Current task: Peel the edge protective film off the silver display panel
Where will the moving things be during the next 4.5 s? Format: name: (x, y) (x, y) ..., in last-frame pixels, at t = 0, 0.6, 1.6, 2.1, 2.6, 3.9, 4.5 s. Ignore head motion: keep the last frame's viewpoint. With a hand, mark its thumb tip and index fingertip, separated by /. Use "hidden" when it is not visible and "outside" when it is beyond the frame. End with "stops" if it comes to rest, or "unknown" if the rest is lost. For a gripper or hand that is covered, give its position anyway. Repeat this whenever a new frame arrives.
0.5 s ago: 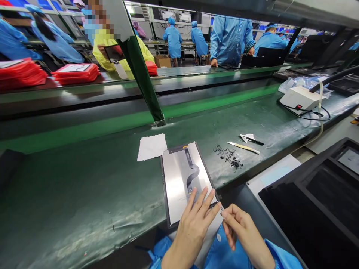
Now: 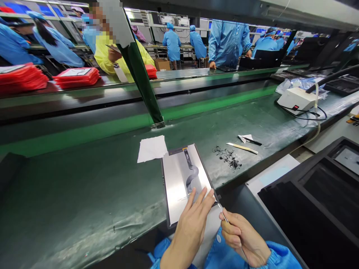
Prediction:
metal tweezers: (224, 214) (223, 212) (223, 212) (223, 212) (225, 216) (232, 212) (240, 210)
left hand: (201, 210)/(216, 195) (203, 208)/(212, 190) (200, 209)/(206, 191) (200, 209)/(205, 190) (198, 210)/(202, 190) (191, 212)/(201, 188) (190, 213)/(201, 188)
right hand: (226, 208)/(219, 220) (223, 209)/(222, 221) (224, 211)/(221, 221) (224, 211)/(221, 223) (227, 209)/(219, 221) (234, 206)/(230, 219) (239, 204)/(235, 214)

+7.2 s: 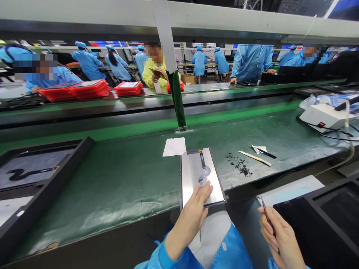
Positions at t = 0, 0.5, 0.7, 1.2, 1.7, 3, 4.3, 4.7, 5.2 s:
metal tweezers: (266, 212) (257, 214) (240, 206) (223, 211) (220, 212) (220, 213) (230, 211) (238, 210) (248, 205)
left hand: (199, 206)/(210, 184) (208, 207)/(216, 193) (214, 201)/(216, 205) (211, 197)/(214, 204) (207, 203)/(211, 210) (198, 209)/(202, 192) (190, 206)/(200, 193) stops
right hand: (266, 206)/(258, 211) (258, 208)/(250, 217) (243, 206)/(237, 212) (225, 211)/(220, 218) (222, 210)/(216, 221) (223, 209)/(218, 221) (232, 205)/(226, 218) (238, 204)/(233, 214) (248, 198)/(242, 208)

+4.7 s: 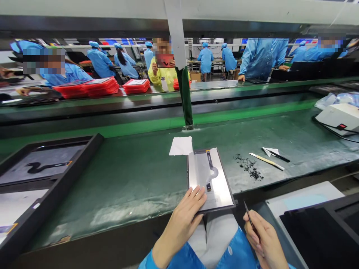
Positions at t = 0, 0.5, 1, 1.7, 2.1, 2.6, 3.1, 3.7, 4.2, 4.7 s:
metal tweezers: (249, 217) (259, 212) (268, 209) (277, 205) (281, 204) (238, 196) (220, 213) (219, 215) (222, 215) (224, 215)
left hand: (198, 208)/(208, 195) (199, 208)/(210, 194) (201, 208)/(210, 194) (201, 207)/(211, 193) (203, 209)/(211, 194) (210, 199)/(213, 208) (206, 199)/(210, 206) (207, 201)/(209, 208) (208, 199)/(214, 186) (196, 211)/(202, 198)
right hand: (250, 210)/(243, 220) (260, 205)/(252, 214) (268, 201)/(260, 210) (277, 198)/(270, 207) (279, 198)/(272, 206) (239, 198)/(234, 201) (222, 215)/(220, 223) (221, 215)/(217, 222) (224, 215)/(221, 224) (226, 212)/(222, 224)

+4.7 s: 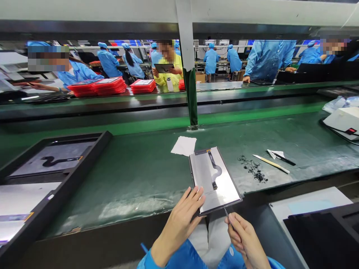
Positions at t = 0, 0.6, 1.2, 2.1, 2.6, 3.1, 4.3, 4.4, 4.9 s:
metal tweezers: (228, 215) (238, 214) (252, 210) (280, 206) (295, 203) (249, 205) (214, 215) (216, 215) (217, 217)
left hand: (199, 210)/(206, 198) (198, 210)/(207, 197) (197, 210)/(207, 197) (197, 210)/(207, 197) (197, 210)/(206, 197) (212, 215)/(210, 211) (207, 202)/(207, 206) (204, 203)/(204, 208) (207, 201)/(212, 198)
right hand: (230, 212)/(225, 224) (239, 210)/(234, 221) (253, 207)/(247, 218) (277, 200)/(273, 211) (293, 196)/(290, 210) (255, 202)/(248, 212) (216, 217)/(216, 228) (216, 217)/(216, 226) (220, 219)/(217, 229)

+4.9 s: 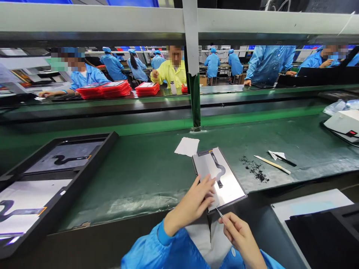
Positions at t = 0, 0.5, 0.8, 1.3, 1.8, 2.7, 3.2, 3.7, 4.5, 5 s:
silver display panel with flex cable: (218, 179) (217, 178) (217, 178) (216, 177) (216, 176) (216, 176) stops
metal tweezers: (220, 214) (232, 213) (238, 212) (249, 204) (256, 202) (264, 197) (261, 200) (243, 195) (236, 217) (232, 214)
left hand: (210, 199)/(216, 196) (206, 206)/(214, 188) (209, 201)/(213, 188) (212, 199)/(214, 189) (212, 199)/(214, 189) (212, 199)/(214, 188) (219, 200)/(219, 189) (226, 202)/(228, 208) (224, 209)/(229, 217) (217, 199)/(226, 188)
right hand: (224, 216)/(220, 227) (235, 209)/(229, 225) (240, 206)/(234, 223) (252, 200)/(247, 216) (258, 195)/(252, 211) (264, 189)/(258, 203) (263, 198)/(262, 213) (245, 193)/(243, 202) (236, 211)/(232, 224) (237, 213)/(229, 225)

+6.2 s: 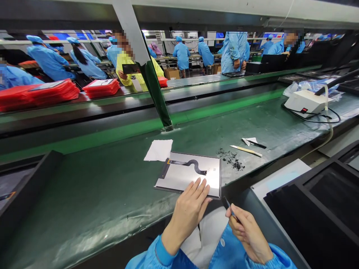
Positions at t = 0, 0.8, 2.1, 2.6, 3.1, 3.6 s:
metal tweezers: (232, 211) (230, 203) (229, 208) (230, 208) (231, 209) (237, 208)
left hand: (208, 196)/(211, 187) (210, 194)/(212, 185) (210, 195)/(213, 185) (207, 194)/(212, 185) (206, 193)/(212, 185) (203, 192)/(209, 176)
right hand: (232, 202)/(226, 217) (232, 200)/(230, 210) (231, 201)/(223, 212) (231, 202)/(225, 213) (233, 202)/(226, 214) (238, 202)/(231, 213)

